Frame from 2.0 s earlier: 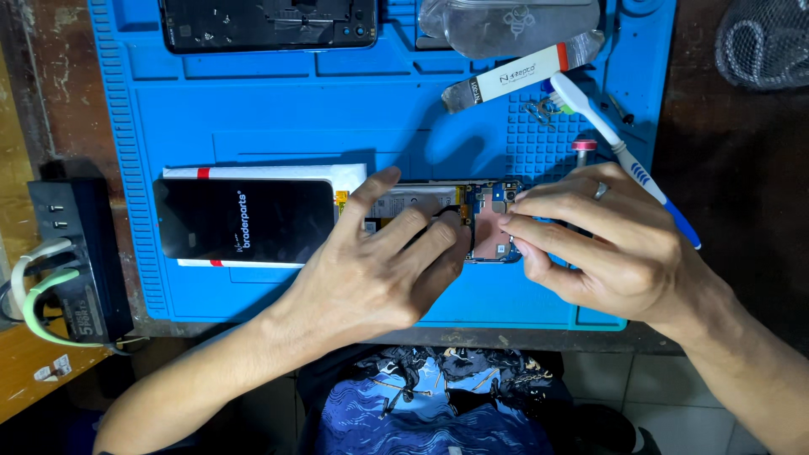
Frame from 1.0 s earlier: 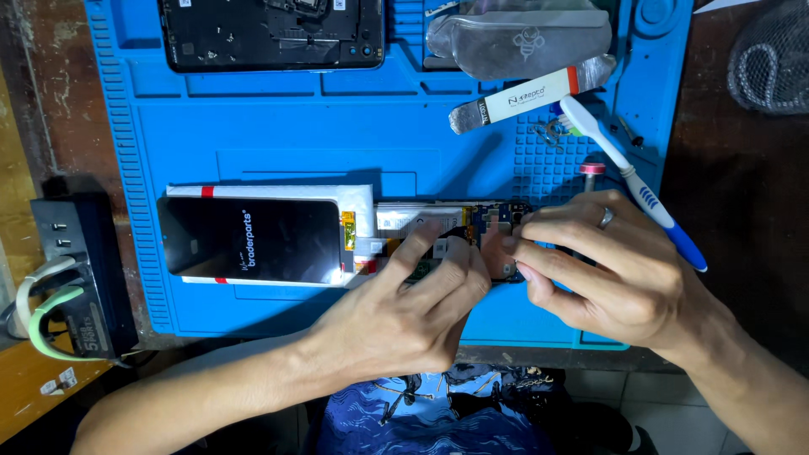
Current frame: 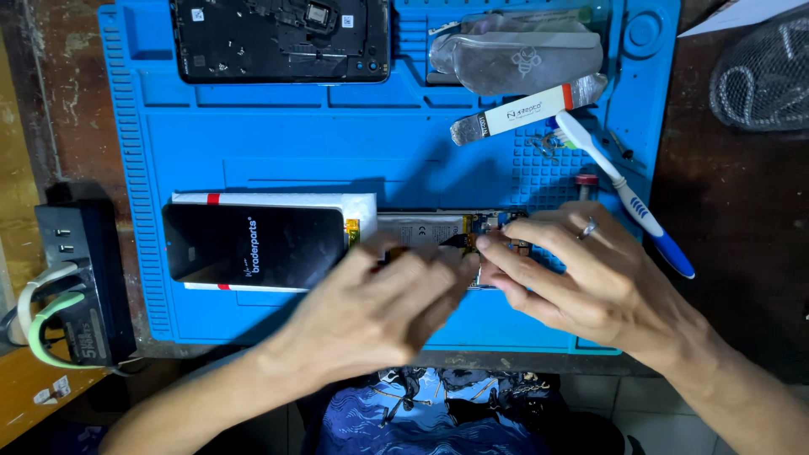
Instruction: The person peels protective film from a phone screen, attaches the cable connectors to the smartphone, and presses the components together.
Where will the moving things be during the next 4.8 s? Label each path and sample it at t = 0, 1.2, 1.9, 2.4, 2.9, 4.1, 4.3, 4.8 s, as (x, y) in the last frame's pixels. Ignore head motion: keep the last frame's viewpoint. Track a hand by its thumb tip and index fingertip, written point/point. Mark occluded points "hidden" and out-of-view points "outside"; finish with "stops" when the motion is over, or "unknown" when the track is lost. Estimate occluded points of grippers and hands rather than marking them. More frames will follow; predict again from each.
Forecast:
black phone screen with silver back: (255, 246) (253, 260) (253, 262) (232, 271) (234, 228) (458, 192) (479, 190) (500, 192)
left hand: (426, 286)/(433, 285) (242, 314)/(206, 214) (236, 326)/(206, 224) (232, 328)/(185, 228) (256, 331)/(142, 207) (356, 291)/(342, 276) (354, 281)/(347, 269) (357, 280)/(348, 279)
right hand: (504, 270)/(496, 249) (337, 308)/(300, 213) (326, 312)/(297, 209) (277, 340)/(193, 224) (300, 313)/(244, 201) (387, 301)/(412, 163) (403, 296)/(431, 161) (422, 296)/(450, 164)

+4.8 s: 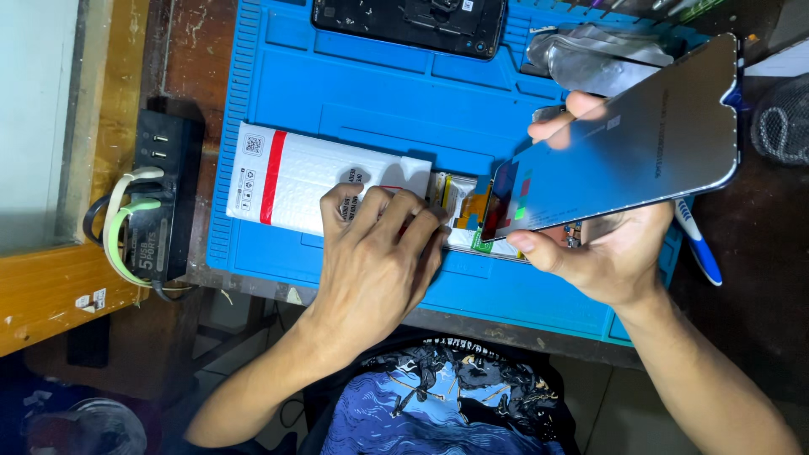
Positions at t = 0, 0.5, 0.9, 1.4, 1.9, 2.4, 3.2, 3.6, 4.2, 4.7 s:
left hand: (441, 230)/(431, 228) (443, 227)/(430, 227) (442, 227)/(435, 228) (444, 209)/(422, 222) (422, 232)/(413, 235) (419, 233)/(424, 231) (425, 234)/(428, 229) (430, 232)/(434, 229) (433, 229)/(430, 219) (435, 233)/(432, 229)

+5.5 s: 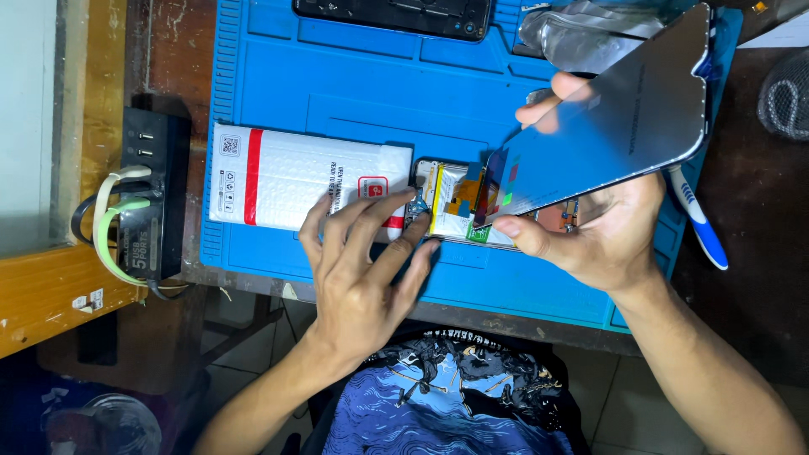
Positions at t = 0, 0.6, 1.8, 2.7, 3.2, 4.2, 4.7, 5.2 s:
black phone screen with silver back: (604, 126) (604, 128) (606, 124) (371, 126) (352, 129) (339, 114) (290, 139) (307, 156)
white padded envelope with red stripe: (311, 181) (311, 181) (311, 181) (313, 211) (314, 192) (320, 189) (290, 193) (310, 177)
left hand: (442, 245)/(429, 223) (432, 229)/(427, 226) (402, 241)/(411, 235) (295, 171)/(299, 171) (309, 160)/(295, 157) (326, 143)/(306, 151) (214, 182)/(219, 182) (199, 196)/(207, 200)
right hand: (503, 221)/(557, 98) (506, 222)/(560, 95) (503, 221)/(559, 96) (416, 234)/(406, 72) (396, 229)/(389, 102) (378, 212)/(377, 69) (330, 215)/(325, 97) (342, 213)/(330, 111)

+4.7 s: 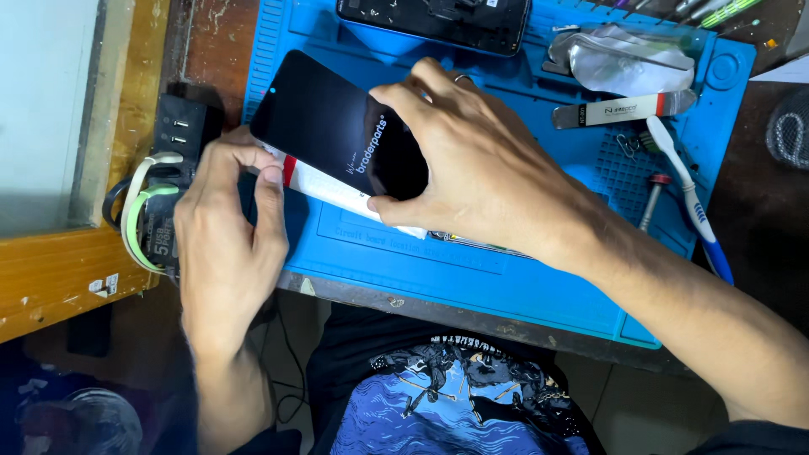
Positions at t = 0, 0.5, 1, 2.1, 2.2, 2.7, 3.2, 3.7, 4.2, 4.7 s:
black phone screen with silver back: (339, 131) (346, 151) (366, 154) stops
white padded envelope with red stripe: (331, 185) (348, 171) stops
black flex cable with orange connectors: hidden hidden hidden (496, 206) (498, 204) (503, 215) (496, 217) (489, 221) stops
left hand: (259, 168)/(263, 169) (247, 180)/(254, 185) (420, 272)/(416, 235) (446, 215)/(448, 208) (447, 213)/(448, 210) (470, 271)/(447, 229) (461, 272)/(451, 230) (468, 296)/(449, 233) (471, 304)/(450, 236) (471, 307)/(446, 253)
right hand: (370, 208)/(375, 93) (373, 209)/(371, 108) (439, 250)/(424, 228) (471, 234)/(470, 236) (466, 234)/(466, 231) (487, 228)/(487, 218) (466, 231)/(471, 227) (456, 226)/(468, 214) stops

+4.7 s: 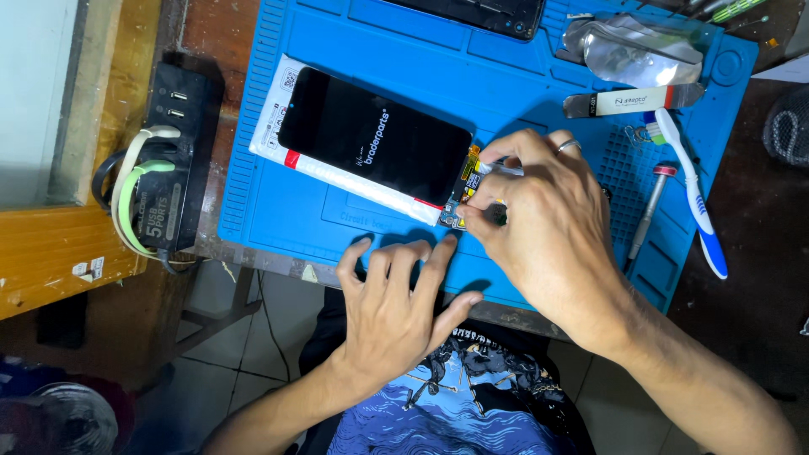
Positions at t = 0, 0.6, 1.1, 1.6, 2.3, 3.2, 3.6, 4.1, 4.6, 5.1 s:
black phone screen with silver back: (375, 136) (375, 136) (375, 136) (375, 136) (367, 134) (391, 110) (397, 91) (440, 88) (577, 151) (596, 188)
left hand: (479, 295)/(454, 240) (492, 290)/(455, 218) (489, 285)/(454, 213) (496, 296)/(457, 226) (495, 303)/(452, 235) (495, 297)/(454, 238) (499, 299)/(456, 229) (453, 263)/(442, 234) (431, 230)/(437, 209) (442, 217)/(437, 213)
right hand: (461, 210)/(479, 207) (459, 208)/(481, 202) (465, 205)/(480, 201) (478, 190)/(464, 165) (408, 206)/(422, 109) (424, 196)/(458, 95) (439, 189)/(470, 95) (456, 207)/(492, 108) (475, 228)/(488, 126) (477, 235)/(497, 142)

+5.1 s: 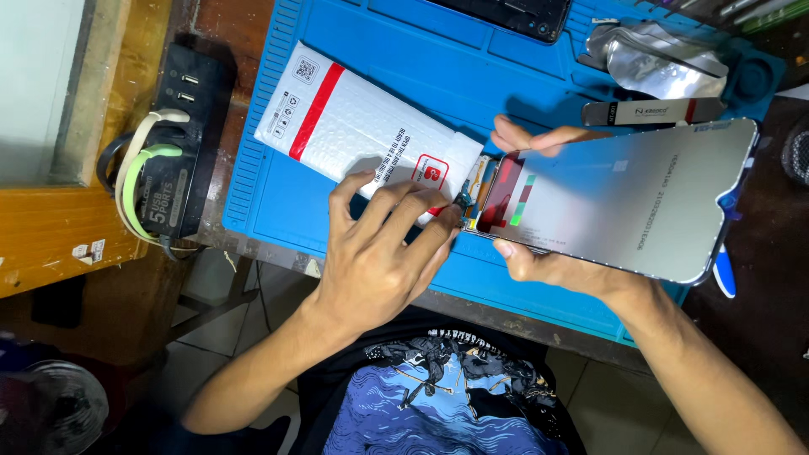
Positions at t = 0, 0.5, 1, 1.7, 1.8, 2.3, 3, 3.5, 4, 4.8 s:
black phone screen with silver back: (619, 202) (603, 195) (561, 191) (520, 175) (519, 176) (557, 207) (572, 211) (576, 214) (562, 212) (530, 169)
left hand: (454, 220)/(450, 216) (447, 214)/(460, 215) (450, 228)/(453, 219) (451, 230)/(449, 216) (453, 235)/(451, 215) (465, 249)/(453, 216) (454, 261)/(452, 211) (453, 264)/(451, 217) (453, 264)/(452, 214) (454, 252)/(443, 221)
right hand: (491, 242)/(517, 147) (493, 245)/(517, 147) (484, 249)/(500, 157) (490, 245)/(507, 144) (490, 245)/(509, 145) (483, 254)/(509, 151) (485, 256)/(508, 230) (494, 256)/(502, 214) (489, 252)/(524, 197) (483, 242)/(523, 166)

